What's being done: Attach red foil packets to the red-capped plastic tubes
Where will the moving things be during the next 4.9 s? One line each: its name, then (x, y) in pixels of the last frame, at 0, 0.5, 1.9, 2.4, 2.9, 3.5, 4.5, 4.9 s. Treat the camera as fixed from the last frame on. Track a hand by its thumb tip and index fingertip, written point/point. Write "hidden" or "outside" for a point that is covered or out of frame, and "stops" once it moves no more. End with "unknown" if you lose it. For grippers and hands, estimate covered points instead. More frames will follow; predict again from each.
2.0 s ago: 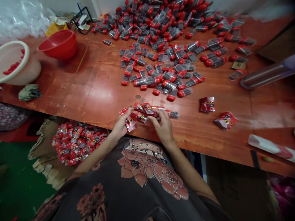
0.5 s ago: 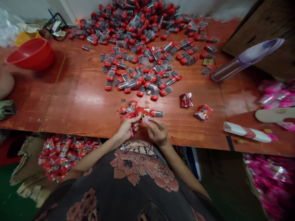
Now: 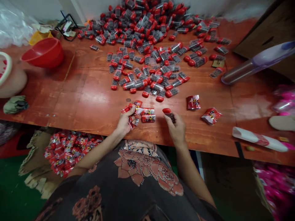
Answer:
stack of red foil packets: (130, 115) (130, 116) (131, 113) (132, 114) (128, 113) (128, 115) (137, 115) (134, 110)
red-capped plastic tube: (169, 114) (148, 112) (142, 115) (143, 115) (139, 115) (136, 117) (148, 106) (146, 103)
left hand: (137, 105)/(133, 111) (137, 106)/(134, 111) (143, 114)/(136, 115) (144, 117)/(139, 116) (138, 112)/(133, 115) (137, 116)/(134, 117) (145, 114)/(144, 110) (141, 107)/(139, 105)
right hand: (164, 117)/(165, 111) (150, 118)/(151, 111) (145, 123)/(146, 115) (145, 120)/(147, 116) (144, 119)/(145, 111) (141, 118)/(141, 114) (148, 112)/(147, 110) (153, 101)/(150, 101)

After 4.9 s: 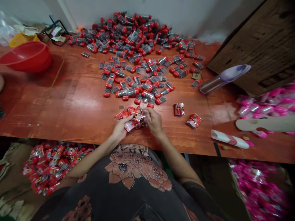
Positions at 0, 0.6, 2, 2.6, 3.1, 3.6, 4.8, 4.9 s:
red-capped plastic tube: (151, 104) (151, 115) (140, 121) (140, 123) (140, 123) (138, 124) (139, 121) (139, 121)
left hand: (134, 115)/(132, 113) (129, 110)/(127, 110) (132, 114)/(129, 113) (137, 119)/(133, 116) (136, 119)/(131, 115) (135, 117)/(131, 116) (139, 124)/(135, 119) (138, 124)/(134, 120)
right hand: (145, 110)/(142, 109) (150, 117)/(152, 112) (142, 122)/(142, 116) (142, 123)/(142, 119) (142, 125)/(141, 118) (140, 126)/(140, 121) (140, 125)/(140, 118) (139, 125)/(140, 117)

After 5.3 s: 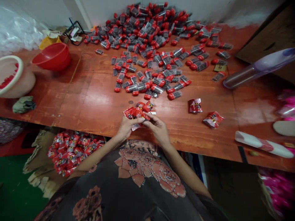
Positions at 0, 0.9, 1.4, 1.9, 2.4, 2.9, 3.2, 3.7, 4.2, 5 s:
stack of red foil packets: (132, 115) (101, 127) (58, 148) (118, 115) (128, 113) (133, 114) (130, 113) (128, 112) (130, 111) (132, 112)
red-capped plastic tube: (148, 106) (121, 111) hidden hidden hidden hidden hidden hidden hidden hidden
red-capped plastic tube: (144, 116) (121, 126) hidden hidden hidden hidden hidden hidden hidden hidden
red-capped plastic tube: (148, 95) (148, 95) (148, 95) (145, 106) (145, 115) (146, 110) (144, 115) (142, 115) (142, 116) (142, 118)
left hand: (143, 119)/(140, 114) (106, 123)/(105, 126) (62, 138)/(63, 138) (123, 112)/(121, 112) (136, 110)/(132, 109) (140, 112)/(137, 110) (135, 107)/(133, 107) (134, 106)/(132, 107) (140, 110)/(135, 109) (137, 109)/(136, 110)
right hand: (145, 122)/(145, 113) (119, 132)/(114, 119) (75, 141)/(65, 136) (145, 108)/(142, 103) (142, 118)/(141, 111) (146, 112)/(142, 105) (147, 115)/(143, 112) (144, 115)/(142, 113) (143, 118)/(143, 112) (144, 120)/(144, 109)

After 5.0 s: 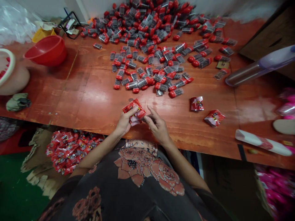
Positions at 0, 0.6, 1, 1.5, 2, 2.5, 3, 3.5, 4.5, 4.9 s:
stack of red foil packets: (133, 110) (131, 112) (135, 111) (134, 111) (134, 111) (136, 113) (134, 118) (135, 115) (132, 111) (133, 110)
red-capped plastic tube: (143, 116) (146, 116) (147, 115) (149, 117) (152, 120) (150, 117) (151, 112) (159, 109) stops
left hand: (138, 107)/(137, 108) (136, 105)/(135, 108) (145, 112)/(140, 110) (144, 115)/(140, 112) (146, 116)/(141, 111) (146, 116)/(142, 114) (139, 111)/(138, 110) (143, 114)/(140, 111) (138, 104)/(136, 104) (141, 105)/(138, 105)
right hand: (146, 118)/(145, 107) (149, 118)/(145, 111) (148, 118)/(147, 110) (147, 120)/(148, 115) (147, 121)/(147, 117) (147, 121)/(147, 112) (154, 117)/(154, 114) (145, 113)/(141, 104) (150, 114)/(147, 112) (150, 114)/(147, 111)

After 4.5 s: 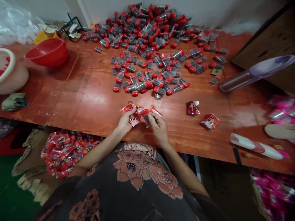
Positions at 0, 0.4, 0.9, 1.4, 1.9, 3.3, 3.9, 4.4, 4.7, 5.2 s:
red-capped plastic tube: (146, 116) (145, 117) (147, 116) (148, 119) (148, 120) (145, 114) (142, 108) (149, 115) stops
red-capped plastic tube: (159, 91) (159, 91) (159, 91) (159, 91) (159, 91) (159, 91) (159, 91) (157, 93) (147, 108) (142, 115)
left hand: (137, 106)/(135, 107) (139, 107)/(137, 108) (145, 113)/(139, 111) (144, 114)/(137, 109) (146, 116)/(140, 111) (139, 114)/(137, 111) (137, 108)/(134, 106) (134, 106)/(130, 106) (134, 105)/(132, 106) (138, 107)/(134, 107)
right hand: (148, 116)/(146, 114) (148, 116)/(146, 114) (148, 119)/(147, 114) (147, 121)/(145, 116) (150, 119)/(148, 115) (140, 118)/(141, 113) (141, 109)/(137, 105) (160, 94)/(159, 90) (153, 110)/(150, 103) (147, 118)/(144, 112)

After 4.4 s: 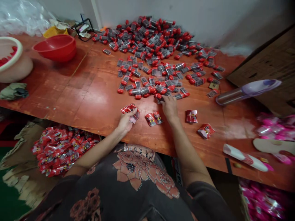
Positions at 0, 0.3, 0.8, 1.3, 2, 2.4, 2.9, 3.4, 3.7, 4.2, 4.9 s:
stack of red foil packets: (130, 112) (132, 113) (133, 113) (136, 112) (138, 112) (140, 115) (137, 118) (132, 117) (135, 116) (132, 114) (133, 112)
red-capped plastic tube: (160, 98) (151, 111) (145, 118) (148, 119) (148, 118) (149, 119) (148, 120) (148, 121) (147, 116) (147, 123) hidden
red-capped plastic tube: (159, 101) (159, 101) (159, 101) (159, 101) (159, 101) (159, 101) (159, 101) (159, 101) (159, 101) (156, 100) (145, 119)
left hand: (138, 109)/(134, 108) (138, 108)/(135, 108) (142, 110)/(138, 110) (148, 116)/(143, 114) (148, 114)/(144, 114) (150, 120)/(146, 117) (148, 119)/(144, 116) (139, 117)/(137, 114) (143, 116)/(140, 114) (139, 108)/(137, 109) (141, 109)/(137, 109)
right hand: (163, 100)/(161, 96) (156, 114)/(154, 107) (149, 121)/(147, 115) (152, 121)/(150, 115) (150, 124)/(149, 118) (152, 123)/(151, 116) (149, 125)/(149, 118) (149, 122)/(152, 116) (144, 118)/(142, 111) (156, 101)/(157, 96) (148, 123)/(146, 114)

